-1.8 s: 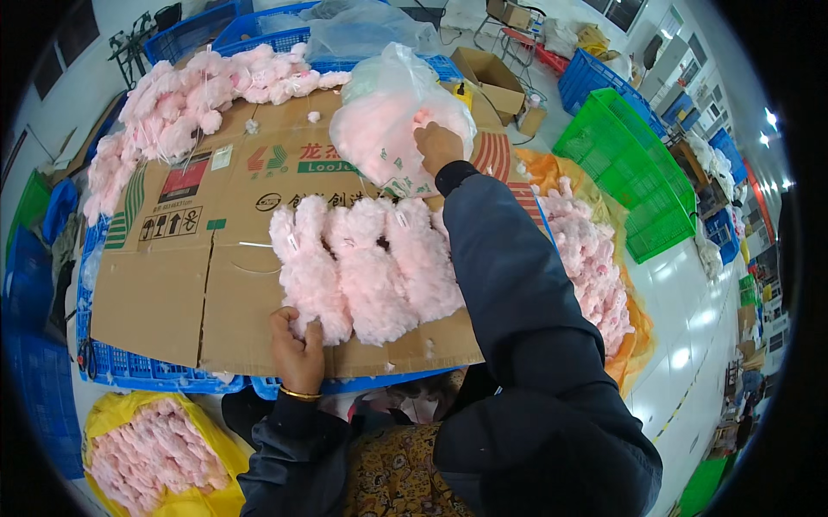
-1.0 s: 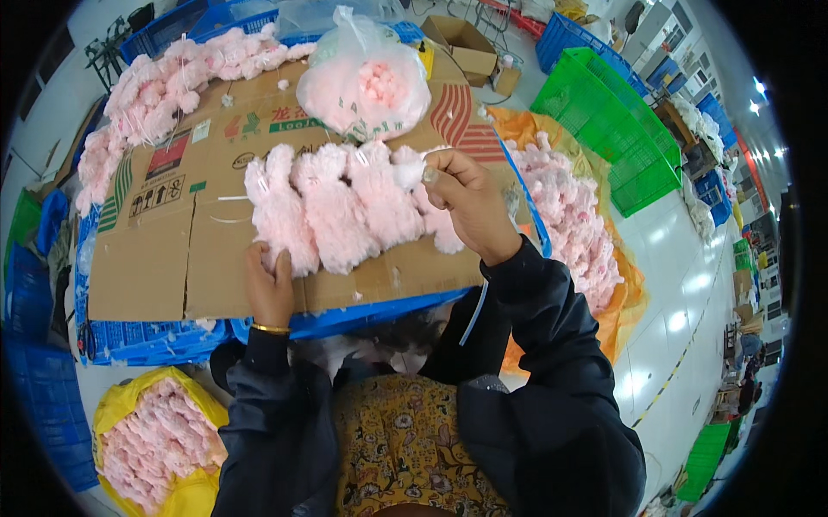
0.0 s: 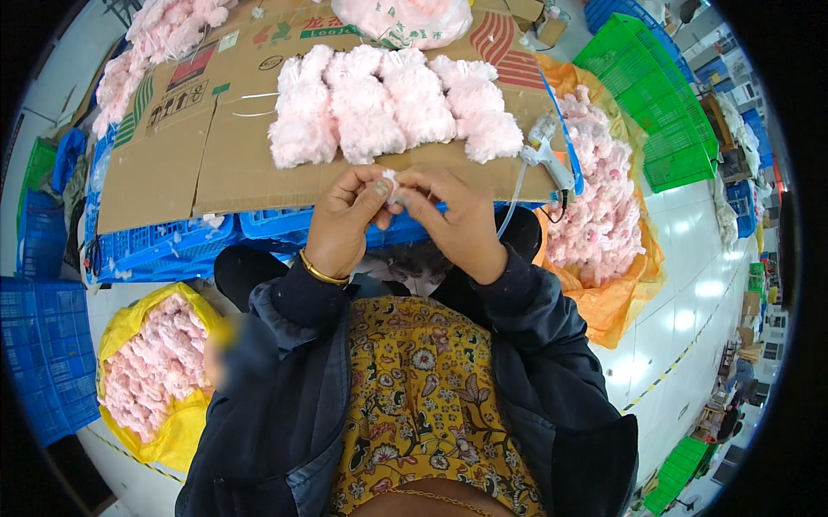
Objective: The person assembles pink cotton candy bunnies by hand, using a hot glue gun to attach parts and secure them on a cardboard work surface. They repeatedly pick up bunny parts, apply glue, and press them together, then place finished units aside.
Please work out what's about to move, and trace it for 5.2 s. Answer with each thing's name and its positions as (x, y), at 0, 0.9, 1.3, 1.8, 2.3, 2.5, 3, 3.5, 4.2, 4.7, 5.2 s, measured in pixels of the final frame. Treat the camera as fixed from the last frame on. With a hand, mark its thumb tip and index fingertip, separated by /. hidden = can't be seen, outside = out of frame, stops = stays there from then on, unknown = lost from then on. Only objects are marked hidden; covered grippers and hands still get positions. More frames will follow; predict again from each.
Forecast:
pink plush bunny: (362, 106) (362, 106) (362, 106) (360, 102) (362, 98) (360, 97) (361, 93) (364, 104) (360, 105) (353, 106) (343, 108)
small pink pom-pom: (389, 184) (394, 158) (374, 129) hidden hidden hidden hidden hidden hidden hidden hidden
small pink pom-pom: hidden hidden hidden hidden hidden hidden hidden hidden hidden (458, 78) (433, 156)
left hand: (379, 183)/(389, 178) (370, 173)/(375, 167) (357, 169)/(347, 151) (362, 167)/(346, 142) (371, 162)/(353, 130) (368, 164)/(350, 134) (367, 149)/(349, 134) (364, 148)/(342, 136) (361, 154)/(337, 144) (351, 149)/(330, 137) (364, 158)/(346, 137)
right hand: (402, 200)/(404, 182) (406, 166)/(404, 149) (385, 133)/(381, 123) (382, 135)/(378, 129) (381, 143)/(382, 143) (376, 144)/(376, 142) (374, 144)/(367, 131) (405, 54)/(407, 51) outside/(426, 3) (464, 85)/(459, 79) (451, 161)/(439, 158)

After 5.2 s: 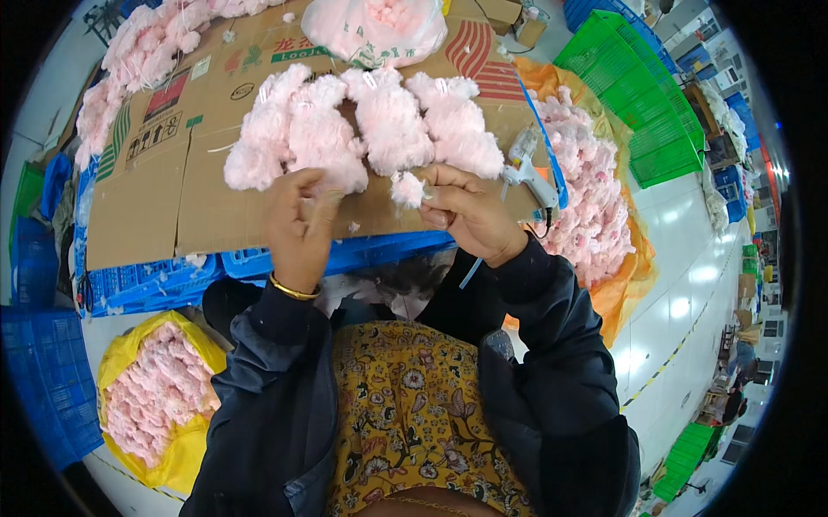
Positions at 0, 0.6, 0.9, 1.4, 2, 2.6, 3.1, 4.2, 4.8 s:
small pink pom-pom: (408, 190) (387, 215) (390, 220) (410, 186) (403, 151) hidden hidden hidden hidden
left hand: (337, 194)/(319, 174) (379, 225)/(382, 208) (380, 218)/(385, 213) (403, 185)/(404, 181) (384, 180)/(374, 164) (395, 175)/(376, 139) (391, 173)/(376, 141) (387, 170)/(368, 153) (388, 169)/(368, 151)
right hand: (426, 194)/(414, 192) (401, 222)/(403, 223) (397, 229)/(396, 223) (412, 195)/(419, 183) (415, 148)/(415, 139) (414, 146)/(413, 138) (408, 159)/(407, 155) (408, 34)/(408, 33) (421, 21)/(422, 24)

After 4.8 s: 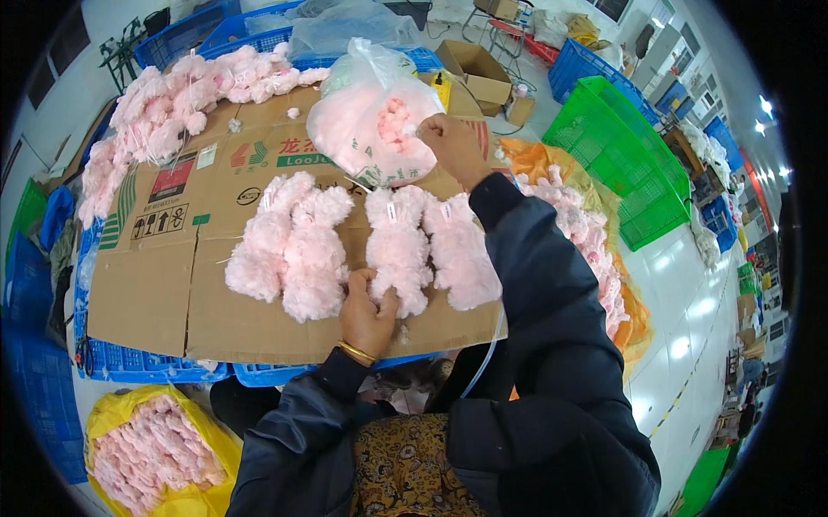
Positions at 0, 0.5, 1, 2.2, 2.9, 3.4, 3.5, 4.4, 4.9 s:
small pink pom-pom: (410, 131) (457, 253) (459, 319) (492, 290) hidden hidden hidden hidden hidden
left hand: (391, 290)/(372, 271) (376, 291)/(362, 272) (406, 319)/(395, 292) (460, 306)/(457, 298) (453, 304)/(449, 285) (452, 299)/(445, 272) (451, 298)/(444, 271) (450, 298)/(443, 272) (441, 289)/(423, 276)
right hand: (422, 131)/(422, 133) (467, 256)/(467, 254) (475, 325)/(480, 317) (493, 300)/(501, 289) (486, 283)/(487, 273) (478, 289)/(475, 282) (474, 289)/(471, 282) (469, 283)/(470, 279) (453, 293)/(449, 288)

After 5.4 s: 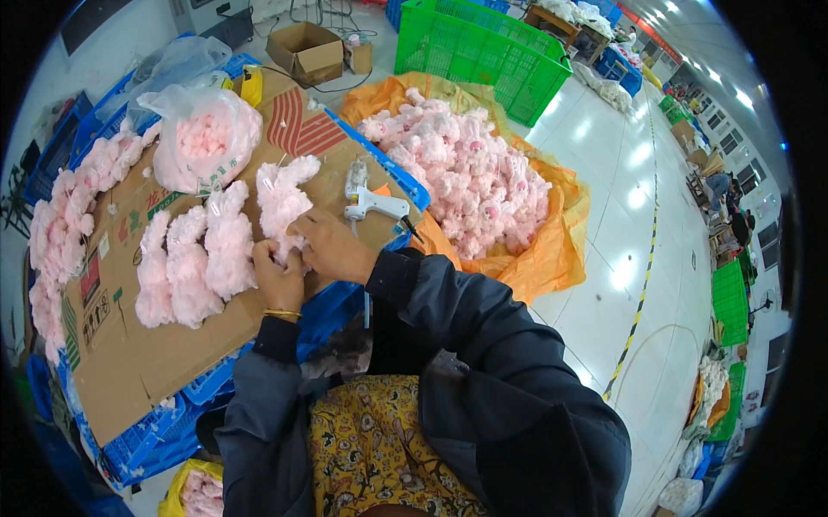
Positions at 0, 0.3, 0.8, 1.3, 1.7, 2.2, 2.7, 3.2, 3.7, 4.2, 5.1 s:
pink plush bunny: (285, 206) (286, 207) (282, 204) (288, 207) (287, 211) (290, 222) (290, 224) (291, 222) (289, 219) (299, 213) (290, 229)
left hand: (293, 249)/(277, 247) (295, 251)/(278, 247) (285, 253)/(272, 251) (294, 261)/(280, 254) (303, 256)/(291, 252) (312, 267)/(287, 256) (312, 275)/(283, 259) (312, 278)/(291, 260) (312, 273)/(295, 257) (323, 271)/(306, 253) (301, 287)/(275, 270)
right hand: (305, 251)/(293, 234) (308, 249)/(297, 234) (301, 257)/(292, 238) (308, 258)/(297, 239) (315, 252)/(302, 233) (321, 252)/(310, 231) (317, 256)/(303, 246) (320, 259)/(320, 258) (323, 255)/(318, 252) (330, 253)/(323, 247) (334, 251)/(332, 240)

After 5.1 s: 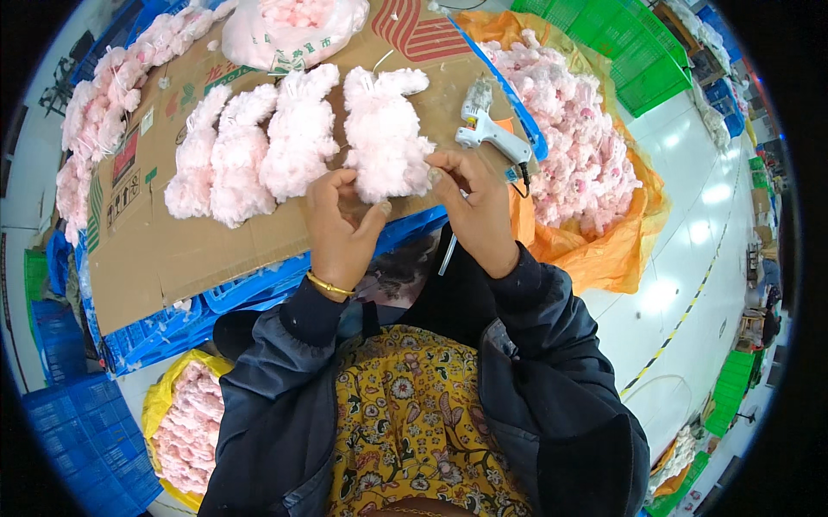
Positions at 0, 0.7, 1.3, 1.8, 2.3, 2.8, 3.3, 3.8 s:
left hand: (377, 205)/(351, 177) (366, 182)/(366, 173) (274, 187)/(267, 170) (269, 181)/(264, 174) (226, 211)/(217, 198) (190, 215)/(184, 209) (169, 206)/(166, 202) (200, 212)/(180, 190)
right hand: (435, 176)/(436, 162) (457, 186)/(458, 171) (483, 174)/(483, 163) (486, 172)/(487, 163) (492, 173)/(494, 161) (498, 172)/(500, 158) (505, 170)/(506, 155) (502, 148)/(503, 114)

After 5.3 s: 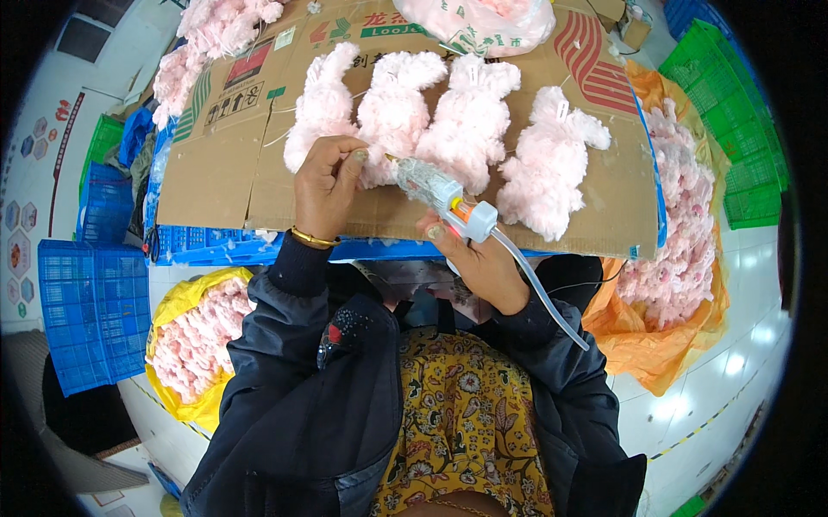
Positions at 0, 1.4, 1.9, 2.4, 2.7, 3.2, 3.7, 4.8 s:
pink plush bunny: (321, 111) (321, 111) (318, 99) (658, 174) hidden hidden hidden hidden
pink plush bunny: (392, 116) (390, 114) (368, 111) (662, 193) hidden hidden hidden hidden
pink plush bunny: (468, 121) (468, 121) (468, 121) (688, 218) hidden hidden hidden hidden
pink plush bunny: (549, 163) (549, 163) (549, 163) (707, 240) hidden hidden hidden hidden
white hot glue gun: (446, 198) (454, 205) (535, 226) (624, 320) (621, 264) (619, 175) hidden hidden
left hand: (359, 157)/(360, 152) (380, 161)/(373, 143) (277, 114)/(276, 100) (591, 182)/(596, 173) (530, 165)/(539, 164) (285, 124)/(287, 122) (246, 65)/(229, 45) (271, 94)/(268, 67)
right hand: (429, 233)/(429, 221) (438, 238)/(448, 217) (512, 268)/(521, 244) (605, 360)/(601, 323) (592, 284)/(604, 257) (617, 201)/(639, 177) (444, 109)/(429, 61) (363, 35)/(367, 24)

